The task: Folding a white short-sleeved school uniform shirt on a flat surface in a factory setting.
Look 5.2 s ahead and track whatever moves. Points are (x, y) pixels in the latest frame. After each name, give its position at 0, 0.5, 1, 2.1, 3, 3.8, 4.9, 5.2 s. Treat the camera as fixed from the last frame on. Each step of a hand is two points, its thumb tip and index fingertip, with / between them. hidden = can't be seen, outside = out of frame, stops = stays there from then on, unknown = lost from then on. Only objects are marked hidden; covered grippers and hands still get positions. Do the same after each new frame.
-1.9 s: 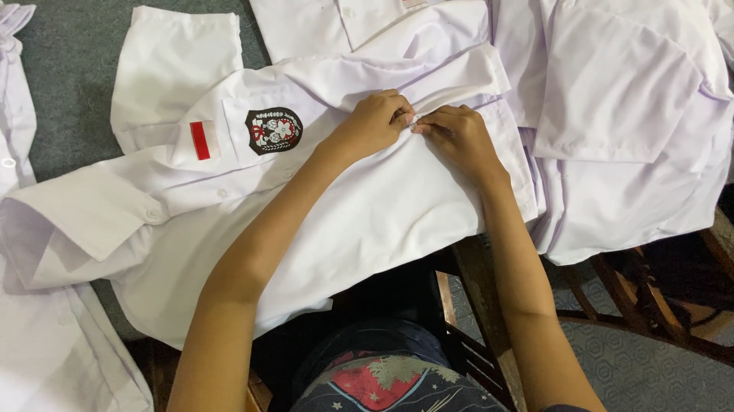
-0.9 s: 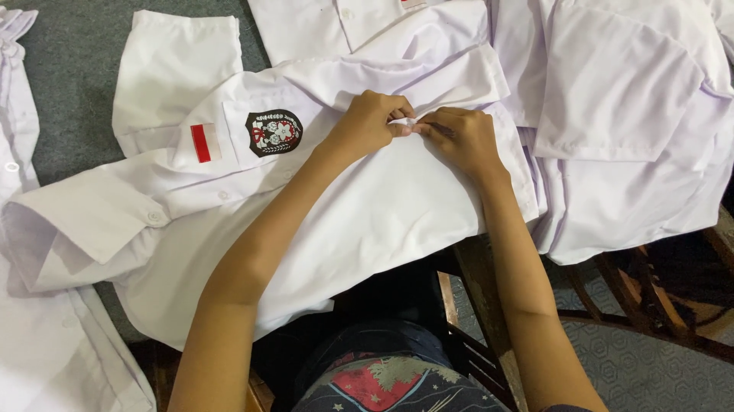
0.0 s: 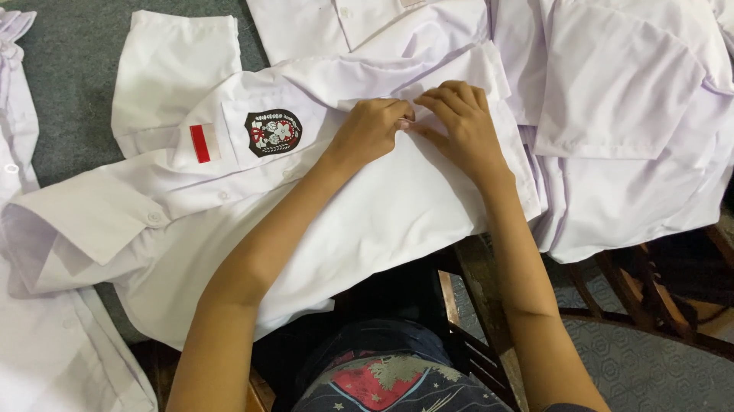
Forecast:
left hand: (408, 121)/(409, 121) (406, 121)/(407, 122) (409, 123)/(407, 114) (401, 124)/(396, 128) (397, 121)/(387, 134) (403, 124)/(394, 131) (404, 124)/(395, 128) (407, 118)/(401, 115)
right hand: (415, 125)/(418, 104) (410, 131)/(415, 122) (410, 131)/(418, 125) (410, 128)/(420, 128) (411, 126)/(423, 128) (412, 126)/(416, 127) stops

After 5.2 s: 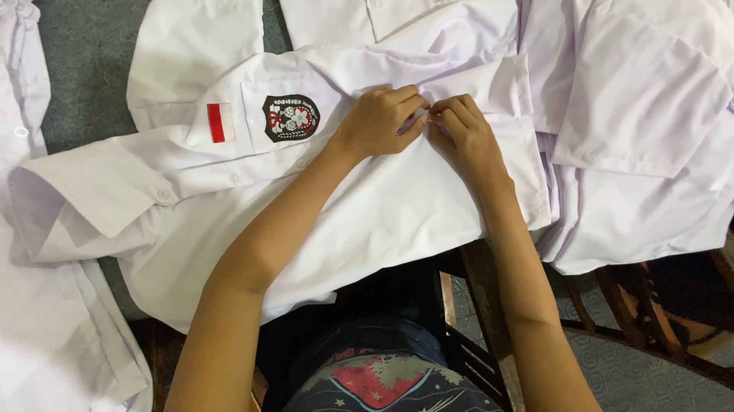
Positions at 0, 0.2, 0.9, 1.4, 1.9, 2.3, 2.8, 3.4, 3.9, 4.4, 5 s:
left hand: (427, 116)/(421, 112) (425, 119)/(419, 119) (427, 137)/(401, 139) (302, 212)/(282, 228) (175, 288)/(110, 279) (140, 286)/(139, 299) (124, 283)/(114, 296) (120, 276)/(71, 281) (117, 181)/(80, 180) (88, 185)/(68, 195) (84, 192)/(59, 197)
right hand: (437, 116)/(433, 124) (439, 116)/(435, 126) (462, 128)/(457, 130) (507, 101)/(533, 102) (511, 94)/(525, 120) (529, 71)/(533, 100) (530, 77)/(530, 91) (529, 88)/(530, 100) (535, 92)/(549, 128) (536, 100)/(545, 128) (519, 104)/(561, 86)

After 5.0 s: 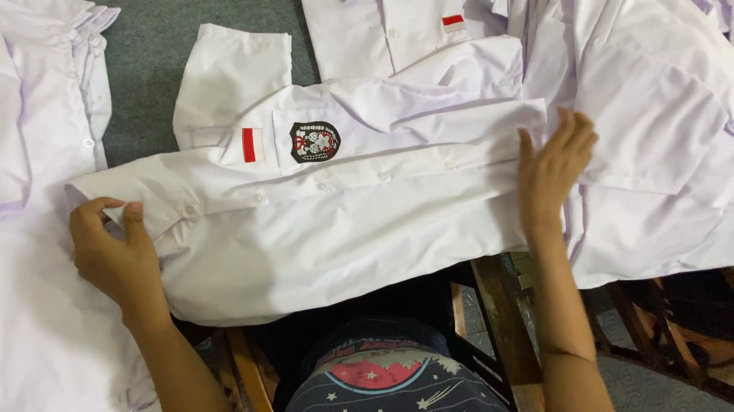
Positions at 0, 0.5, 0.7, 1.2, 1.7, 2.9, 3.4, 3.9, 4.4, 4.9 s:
white short-sleeved uniform shirt: (335, 187) (330, 183) (334, 185) (332, 184) (334, 184) (320, 200) (310, 189) (344, 160) (352, 171) (339, 183)
left hand: (135, 203)/(115, 208) (136, 201)/(117, 209) (139, 201)/(119, 208) (139, 198)/(120, 209) (139, 201)/(121, 210) (158, 282)/(162, 285) (87, 159)/(68, 148) outside (259, 199)/(257, 220) (254, 235)/(247, 221)
right hand: (523, 124)/(562, 109) (248, 245)/(231, 205) (278, 241)/(259, 208) (399, 201)/(394, 162) (482, 189)/(498, 153) (364, 174)/(386, 153) (394, 177)/(420, 166) (411, 225)/(419, 198) (465, 214)/(446, 196) (460, 263)/(457, 248)

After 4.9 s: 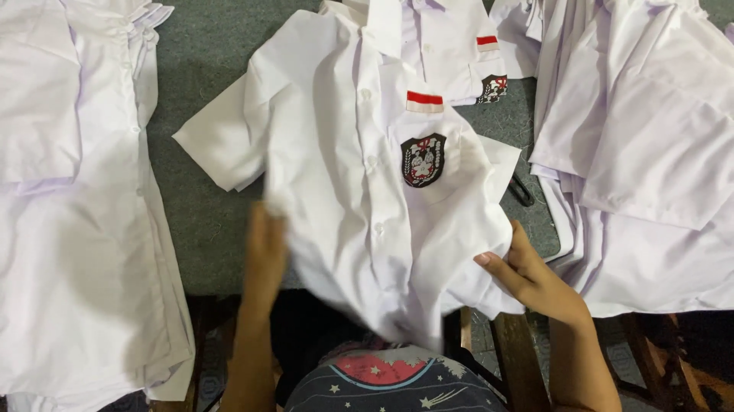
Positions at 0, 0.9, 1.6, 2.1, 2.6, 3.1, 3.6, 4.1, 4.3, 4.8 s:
white short-sleeved uniform shirt: (369, 177) (346, 205) (351, 195) (349, 196) (350, 196) (348, 202) (358, 200) (348, 197) stops
left hand: (284, 218)/(277, 206) (261, 231)/(249, 222) (301, 133)/(290, 106) (206, 123)/(216, 106) (152, 126)/(152, 138) (122, 137)/(119, 166) (168, 221)/(113, 207) (156, 221)/(151, 220) (153, 224)/(154, 227) (158, 192)/(134, 180)
right hand: (480, 268)/(478, 253) (504, 173)/(502, 173) (538, 142)/(563, 107) (565, 141)/(595, 112) (445, 87)/(462, 79) (453, 79)/(452, 62) (264, 117)/(277, 104) (261, 80)/(280, 71) (267, 92)/(283, 85) (266, 91)/(284, 87)

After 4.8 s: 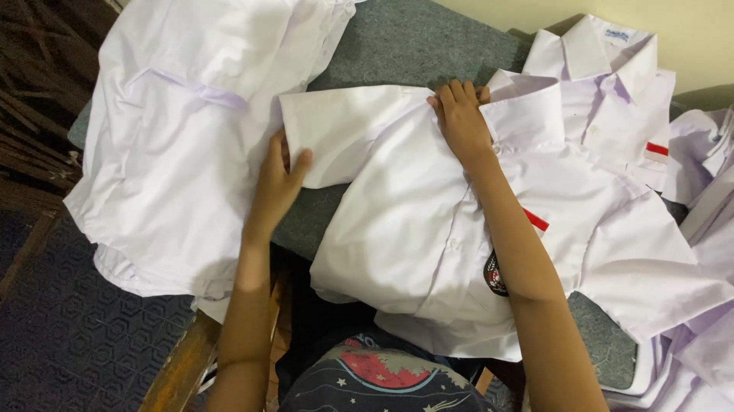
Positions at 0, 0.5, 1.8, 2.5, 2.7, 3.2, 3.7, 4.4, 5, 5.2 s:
white short-sleeved uniform shirt: (456, 227) (457, 226) (458, 226) (464, 225) (463, 225) (484, 207) (485, 213) (482, 220) stops
left hand: (310, 148)/(291, 126) (308, 139)/(275, 92) (373, 115)/(380, 91) (451, 126)/(465, 106) (441, 104)/(451, 86) (443, 40)/(415, 52) (504, 155)/(522, 154) (514, 191)/(540, 177) stops
right hand: (426, 98)/(443, 102) (428, 98)/(443, 102) (449, 90)/(441, 87) (574, 191)/(592, 158) (615, 183)/(633, 164) (674, 123)/(693, 148) (611, 196)/(616, 200) (531, 358)/(537, 374) (548, 397)/(549, 385) (529, 394)/(544, 391)

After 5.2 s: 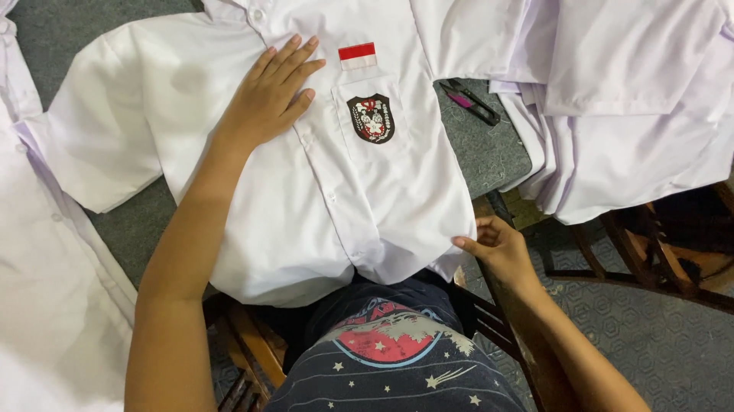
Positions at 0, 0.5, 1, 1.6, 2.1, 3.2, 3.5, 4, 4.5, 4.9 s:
white short-sleeved uniform shirt: (312, 143) (311, 144) (312, 144) (310, 144) (303, 146) (297, 140) (300, 138) (307, 133) stops
left hand: (310, 91)/(322, 63) (308, 94)/(321, 63) (308, 93)/(320, 64) (307, 93)/(319, 65) (280, 169)/(266, 129) (51, 175)/(42, 183) (66, 171)/(43, 182) (73, 183)/(26, 185) (164, 161)/(181, 188) (116, 156)/(151, 163)
right hand: (460, 241)/(470, 228) (496, 227)/(497, 218) (495, 232)/(484, 225) (490, 277)/(480, 231) (400, 183)/(374, 164) (254, 164)/(238, 146) (264, 173)/(260, 156) (333, 170)/(341, 168) (417, 95)/(434, 96) (439, 75)/(433, 86)

